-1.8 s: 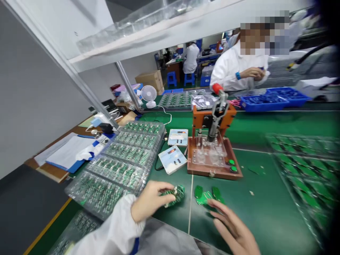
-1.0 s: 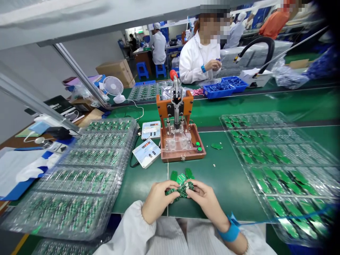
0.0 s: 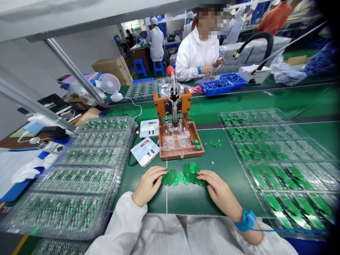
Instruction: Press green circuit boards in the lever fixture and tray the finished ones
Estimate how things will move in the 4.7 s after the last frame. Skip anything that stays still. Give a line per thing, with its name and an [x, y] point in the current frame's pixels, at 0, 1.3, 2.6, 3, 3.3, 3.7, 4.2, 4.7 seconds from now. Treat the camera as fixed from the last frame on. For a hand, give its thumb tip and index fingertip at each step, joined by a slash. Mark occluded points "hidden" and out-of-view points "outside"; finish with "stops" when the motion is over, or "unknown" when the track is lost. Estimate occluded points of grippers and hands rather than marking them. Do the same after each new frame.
red-handled fixture lever: [171, 71] [171, 71] [171, 71] [169, 64] [170, 94] [174, 113] stops
green oval circuit board: [166, 178] [170, 144] stops
green oval circuit board: [200, 177] [184, 144] [181, 142] [181, 142] [181, 142] [181, 142] [181, 142] hidden
left hand: [161, 176]/[168, 174] [170, 148]/[171, 143] [182, 171]/[188, 162] [181, 169]/[186, 164] [180, 169]/[186, 166] [181, 169]/[186, 167] [181, 168]/[185, 166] [162, 147]/[161, 145]
right hand: [211, 184]/[197, 179] [184, 147]/[181, 142] [196, 103]/[198, 89] [163, 42]/[160, 60] [173, 88]/[157, 72] [178, 130]/[166, 120] [182, 132]/[173, 123] [181, 131]/[174, 122]

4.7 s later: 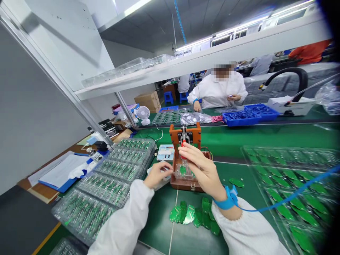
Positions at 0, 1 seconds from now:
left hand: [174, 173]/[174, 170] [161, 178]/[164, 155]

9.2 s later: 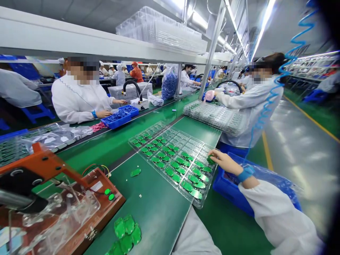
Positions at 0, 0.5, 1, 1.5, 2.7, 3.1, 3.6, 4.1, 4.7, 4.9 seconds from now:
green oval circuit board: [211, 160] [204, 160] hidden hidden hidden hidden hidden hidden hidden hidden
green oval circuit board: hidden hidden outside outside [59, 238] [51, 245] [47, 249] stops
green oval circuit board: hidden hidden [125, 231] [128, 230] [85, 216] [83, 216] [75, 223] stops
right hand: [211, 157]/[208, 157] [201, 154]/[201, 153] [151, 233]/[148, 235] [131, 236]/[123, 223] [87, 221]/[82, 216] [86, 221]/[83, 217] [79, 170]/[76, 168] outside unknown

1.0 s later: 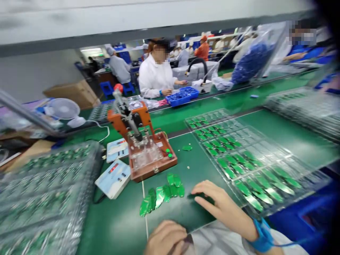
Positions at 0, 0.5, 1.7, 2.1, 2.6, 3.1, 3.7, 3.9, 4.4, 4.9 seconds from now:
red-handled fixture lever: [118, 89] [118, 89] [118, 89] [118, 89] [118, 89] [114, 76] [118, 129] [123, 130] [127, 133] [129, 134]
green oval circuit board: [144, 207] [144, 208] [142, 160] [141, 161] stops
green oval circuit board: [177, 181] [176, 181] [154, 156] [154, 155] [151, 156] stops
right hand: [197, 195]/[193, 194] [177, 186]/[173, 176] [154, 160]/[153, 156] [154, 159]/[153, 156] [160, 125]/[157, 123] [101, 58]/[102, 68] [130, 142]/[109, 139] [133, 145]/[116, 144] [136, 145]/[120, 139] [136, 145]/[118, 140]

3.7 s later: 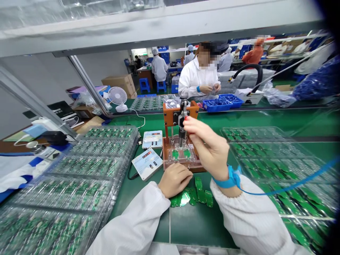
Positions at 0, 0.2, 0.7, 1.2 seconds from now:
red-handled fixture lever: [186, 120] [186, 122] [188, 126] [190, 127]
left hand: [192, 175]/[193, 177] [193, 176]/[193, 177] [189, 175]/[191, 177] [153, 164]/[155, 143]

